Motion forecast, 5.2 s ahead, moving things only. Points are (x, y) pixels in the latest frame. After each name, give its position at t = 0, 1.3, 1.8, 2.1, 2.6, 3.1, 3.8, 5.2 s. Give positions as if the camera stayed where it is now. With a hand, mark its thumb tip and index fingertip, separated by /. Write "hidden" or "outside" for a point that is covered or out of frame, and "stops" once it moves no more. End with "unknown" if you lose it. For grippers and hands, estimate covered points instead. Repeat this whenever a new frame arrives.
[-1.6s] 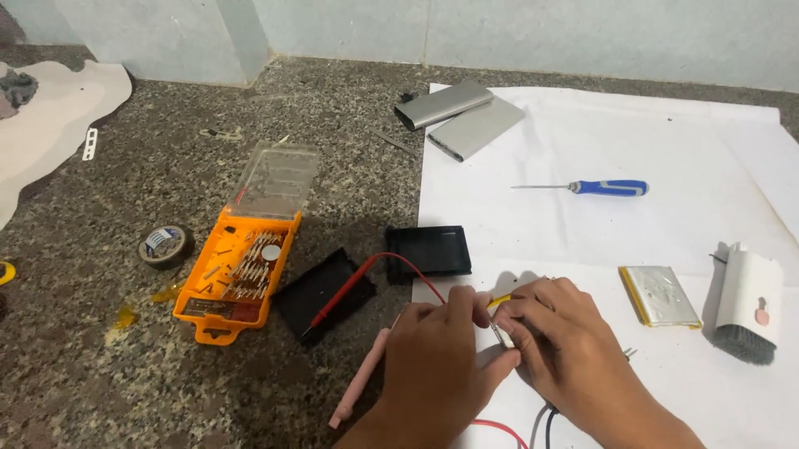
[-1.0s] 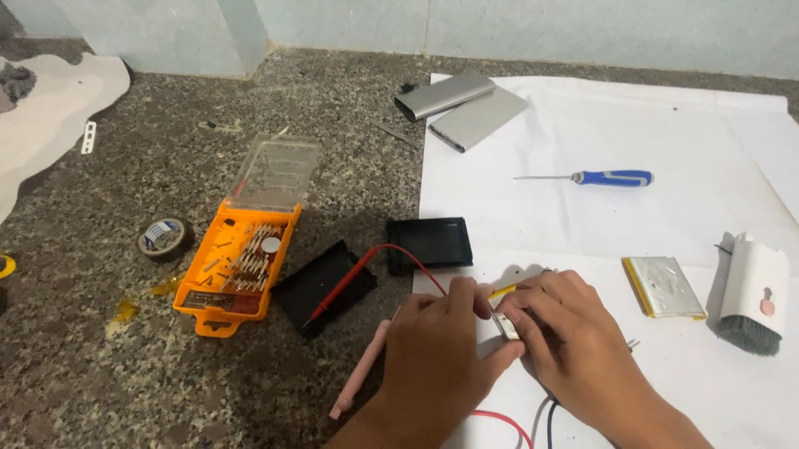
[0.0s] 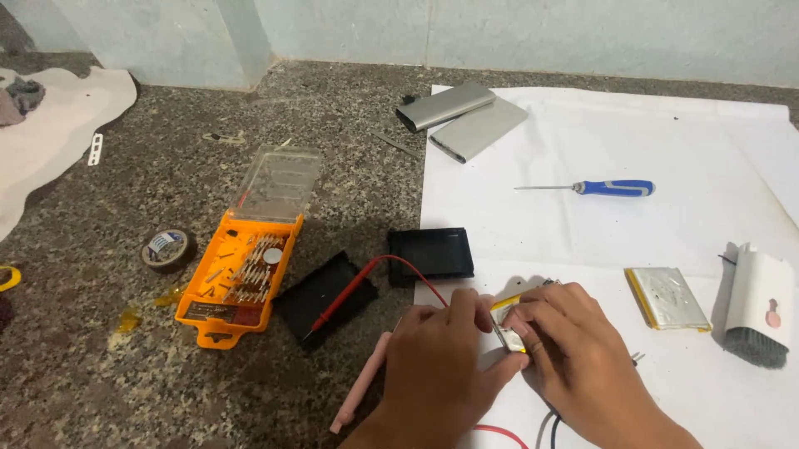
left hand: (523, 363)/(480, 322) (522, 363)/(478, 326) (511, 349)/(476, 330) (511, 353)/(477, 331) (498, 362)/(479, 326) (503, 344)/(477, 329) (497, 363)/(482, 328) (521, 348)/(477, 325)
right hand: (514, 327)/(510, 328) (538, 334)/(512, 332) (530, 351)/(508, 332) (548, 357)/(511, 324) (514, 358)/(501, 337) (515, 363)/(516, 356) (502, 367)/(488, 313) (542, 343)/(545, 274)

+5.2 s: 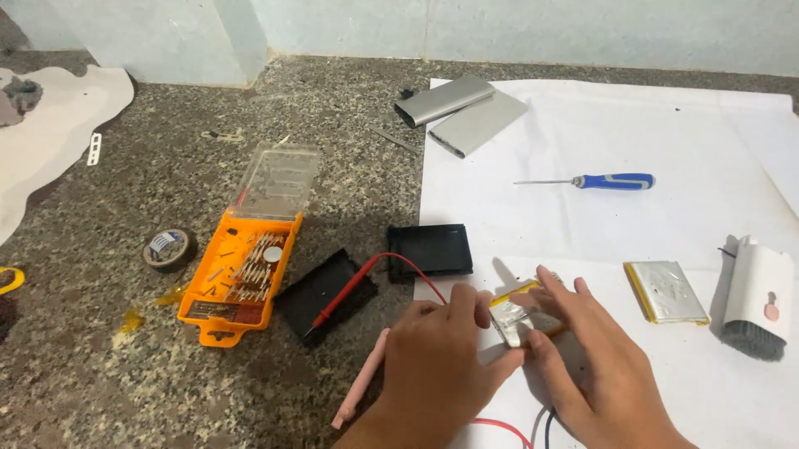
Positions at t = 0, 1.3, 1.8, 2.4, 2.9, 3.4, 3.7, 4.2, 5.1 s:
left hand: (519, 343)/(476, 320) (526, 357)/(478, 317) (522, 356)/(474, 318) (524, 355)/(475, 320) (524, 357)/(480, 318) (521, 356)/(481, 311) (523, 356)/(475, 311) (523, 356)/(477, 307) (496, 319)/(491, 303)
right hand: (540, 338)/(542, 270) (505, 310)/(548, 294) (545, 288)/(556, 306) (511, 304)/(553, 306) (504, 322)/(546, 281) (499, 327)/(544, 281) (480, 306)/(532, 285) (499, 297)/(532, 293) (529, 321)/(527, 293)

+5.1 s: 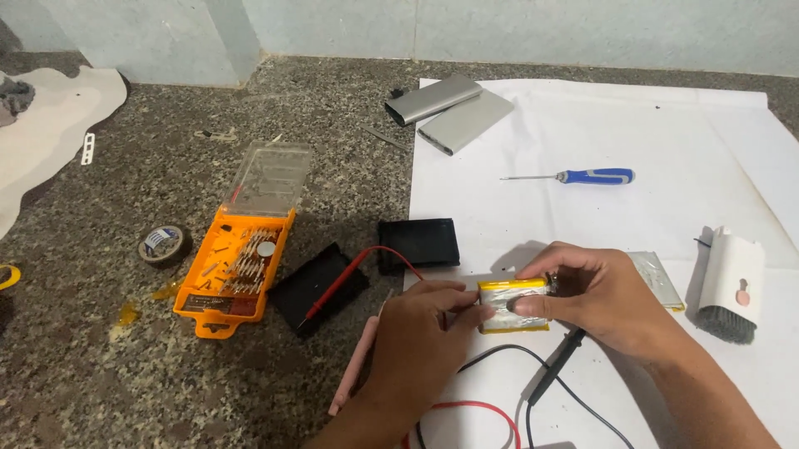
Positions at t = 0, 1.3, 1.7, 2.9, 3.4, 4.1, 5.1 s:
silver pouch battery with yellow edges and attached circuit board: (514, 306) (482, 332) (494, 319) (502, 291) (502, 291) (502, 291) (511, 288)
left hand: (485, 309)/(480, 294) (437, 333)/(436, 336) (461, 313)/(455, 323) (429, 278)/(437, 279) (474, 290)/(467, 293) (401, 253)/(399, 236) (515, 322)/(509, 251)
right hand: (517, 310)/(515, 284) (483, 350)/(516, 336) (498, 333)/(531, 321) (624, 411)/(665, 331) (561, 287)/(556, 249) (571, 290)/(559, 265) (555, 294)/(548, 274)

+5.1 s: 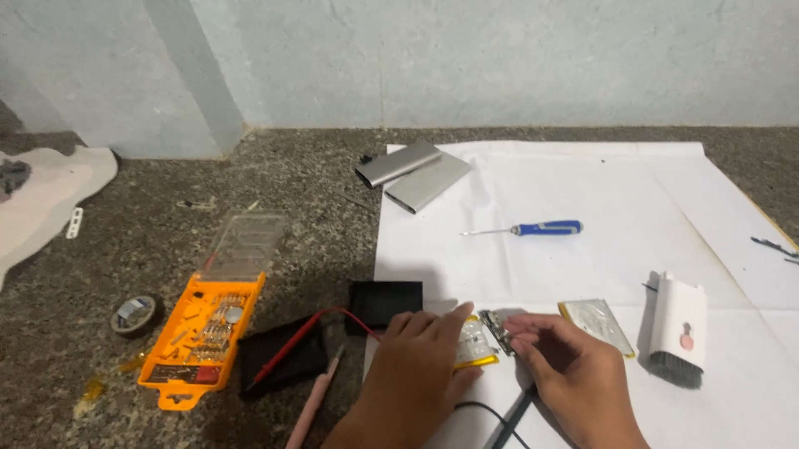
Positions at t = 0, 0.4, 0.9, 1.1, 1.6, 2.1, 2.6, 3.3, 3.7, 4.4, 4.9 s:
left hand: (478, 375)/(467, 304) (484, 370)/(474, 312) (482, 375)/(487, 326) (485, 379)/(488, 338) (483, 362)/(489, 336) (474, 354)/(487, 342) (479, 354)/(490, 348) (474, 362)/(494, 346) stops
right hand: (514, 345)/(507, 325) (512, 343)/(508, 328) (523, 353)/(510, 331) (517, 355)/(509, 334) (508, 362)/(509, 333) (512, 361)/(510, 335) (514, 358)/(510, 332) (513, 358)/(509, 338) (512, 358)/(510, 341) stops

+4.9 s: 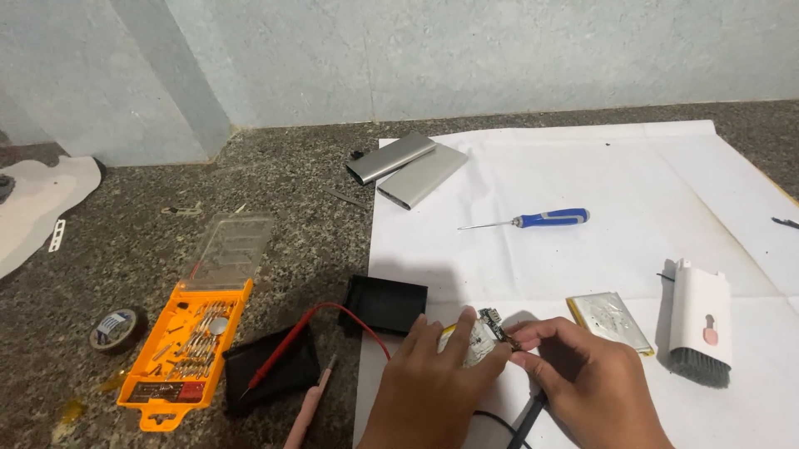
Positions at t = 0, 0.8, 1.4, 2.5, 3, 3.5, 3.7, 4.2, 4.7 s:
silver pouch battery with yellow edges and attached circuit board: (477, 340) (475, 341) (474, 340) (472, 341) (472, 340) (474, 341) (468, 350) (471, 359) (471, 358)
left hand: (472, 365)/(502, 344) (475, 362)/(494, 347) (476, 356)/(495, 342) (489, 342)/(496, 347) (480, 353)/(499, 343) (494, 359)/(494, 340) (492, 387)/(476, 332) (499, 392)/(458, 321) (498, 390)/(451, 325)
right hand: (515, 357)/(518, 346) (515, 357)/(519, 348) (514, 356)/(520, 352) (515, 357)/(522, 351) (515, 356)/(521, 351) (520, 348)/(520, 342) (523, 345)/(521, 334) (528, 347)/(522, 342) (524, 434)/(518, 417)

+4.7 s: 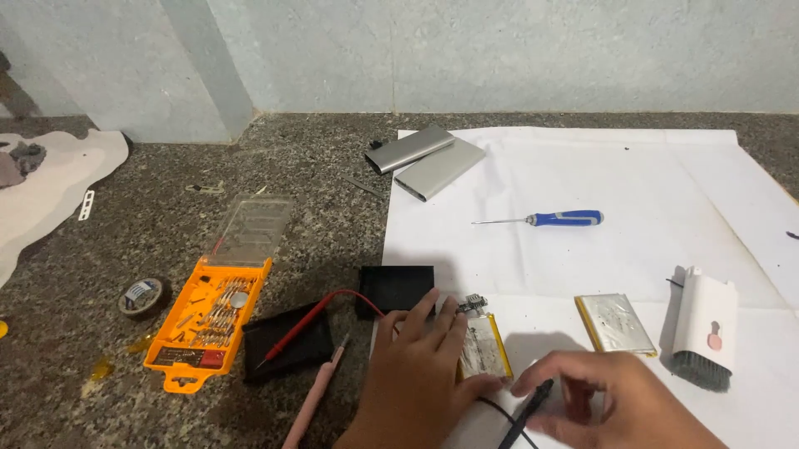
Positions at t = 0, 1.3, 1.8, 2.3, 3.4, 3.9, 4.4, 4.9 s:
red multimeter probe: (297, 328) (297, 328) (305, 325) (318, 313) (421, 335) stops
black multimeter probe: (527, 413) (716, 316) hidden hidden (550, 326) (557, 334) stops
left hand: (504, 380)/(461, 315) (360, 415)/(378, 376) (284, 347)/(300, 315) (350, 309)/(351, 307) (436, 340)/(435, 334) (433, 339)/(429, 336) stops
right hand: (526, 424)/(521, 408) (773, 317)/(762, 308) unknown

